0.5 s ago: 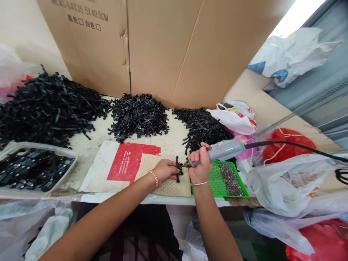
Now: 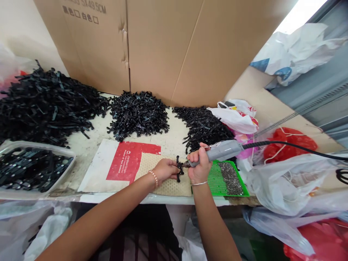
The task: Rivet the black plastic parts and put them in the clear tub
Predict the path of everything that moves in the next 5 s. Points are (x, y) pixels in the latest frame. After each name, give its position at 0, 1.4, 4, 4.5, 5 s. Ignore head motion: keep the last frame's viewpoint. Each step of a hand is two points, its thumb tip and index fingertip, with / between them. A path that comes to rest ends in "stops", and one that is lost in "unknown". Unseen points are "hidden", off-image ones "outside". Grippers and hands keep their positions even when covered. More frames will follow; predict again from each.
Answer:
grey electric screwdriver: (219, 152) (217, 153) hidden hidden (221, 135)
left hand: (181, 172)/(181, 169) (183, 172)/(182, 169) (41, 167)/(28, 156) (26, 160)/(22, 151) (84, 135)/(88, 141)

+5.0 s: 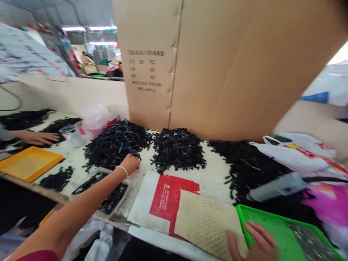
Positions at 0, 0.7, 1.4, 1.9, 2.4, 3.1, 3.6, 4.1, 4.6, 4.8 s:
black plastic linkage: (137, 157) (145, 157) (174, 191) (180, 201) (185, 206) (186, 206) (166, 199) (165, 198) (175, 208) (176, 206)
long black plastic strip: hidden (229, 182) (202, 183) hidden hidden hidden hidden hidden hidden hidden
short black plastic piece: hidden hidden hidden hidden hidden hidden (198, 167) (203, 170) (176, 195) (175, 194)
left hand: (136, 164)/(138, 170) (149, 160)/(148, 162) (177, 197)/(180, 196) (184, 206)/(184, 211) (187, 211)/(192, 215) (188, 207)/(190, 216) (166, 193)/(167, 203) (167, 193)/(167, 204) (174, 206)/(178, 212) (176, 208)/(181, 218)

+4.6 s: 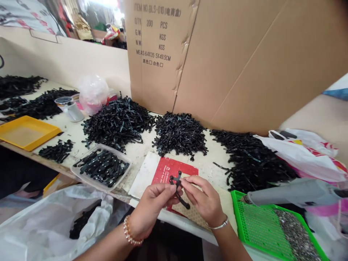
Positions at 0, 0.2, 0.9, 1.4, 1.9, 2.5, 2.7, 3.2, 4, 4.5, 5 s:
black plastic linkage: (178, 190) (178, 188) (181, 186) (181, 207) (180, 203) (178, 197) (177, 197) (178, 195) (175, 187) (172, 186) (177, 193)
left hand: (178, 188)/(180, 193) (180, 189)/(183, 199) (175, 200)/(180, 190) (181, 198)/(182, 211) (183, 199)/(182, 212) (181, 196)/(180, 206) (181, 195)/(178, 206) (181, 193)/(179, 201) (179, 189)/(173, 185) (174, 185)/(170, 181) (181, 190)/(179, 193)
right hand: (188, 189)/(182, 180) (192, 189)/(186, 184) (181, 183)/(182, 177) (187, 179)/(183, 172) (185, 183)/(180, 175) (183, 182)/(178, 173) (181, 188)/(178, 174) (182, 189)/(179, 175) (184, 181)/(182, 171) (178, 183)/(177, 181) (188, 204)/(188, 195)

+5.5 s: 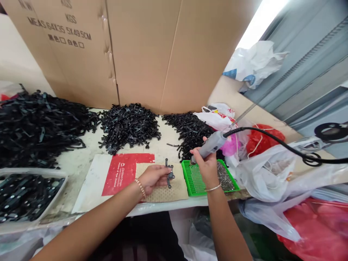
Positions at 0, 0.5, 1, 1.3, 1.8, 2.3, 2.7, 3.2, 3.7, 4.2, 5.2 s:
grey electric screwdriver: (209, 146) (217, 156) (214, 155) (213, 154) (215, 152) (202, 152) (202, 152) (201, 153) (193, 149) (216, 155) (215, 157)
left hand: (173, 170)/(170, 171) (180, 173)/(176, 174) (181, 178)/(175, 176) (181, 179)/(175, 176) (180, 179)/(175, 177) (181, 179)/(175, 178) (180, 179)/(174, 178) (181, 179)/(174, 178) (179, 180)/(173, 178) (178, 178)/(173, 176) (174, 175)/(173, 175)
right hand: (195, 151)/(203, 141) (202, 155)/(203, 154) (199, 155)/(200, 153) (198, 156)/(199, 155) (199, 150)/(199, 147) (188, 150)/(189, 148) (188, 151)/(189, 149) (185, 153)/(186, 151) (178, 155)/(178, 154) (202, 153)/(203, 151) (201, 156)/(201, 154)

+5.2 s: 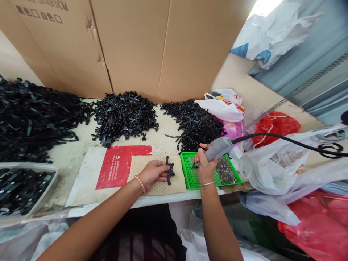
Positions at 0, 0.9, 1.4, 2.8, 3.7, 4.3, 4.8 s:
grey electric screwdriver: (216, 150) (211, 152) (205, 153) (205, 156) (199, 158) (224, 152) (217, 151)
right hand: (200, 149)/(201, 147) (192, 152)/(191, 148) (185, 153)/(186, 150) (184, 155)/(186, 151) (177, 159)/(179, 157) (196, 151)/(196, 147) (200, 150)/(201, 148)

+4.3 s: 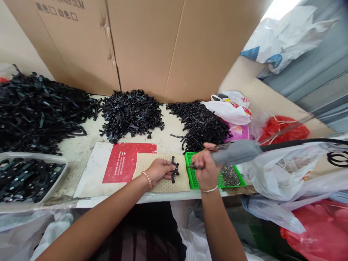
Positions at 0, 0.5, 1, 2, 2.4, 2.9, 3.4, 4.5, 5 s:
grey electric screwdriver: (231, 154) (222, 153) (221, 152) (210, 147) (209, 147) (209, 148) (208, 151) hidden hidden
black plastic linkage: (174, 170) (174, 169) (174, 169) (174, 168) (174, 169) (174, 169) (174, 169) (83, 178) (21, 185)
right hand: (203, 151)/(203, 147) (206, 151)/(207, 149) (204, 151)/(206, 149) (190, 145)/(191, 143) (190, 147)/(191, 144) stops

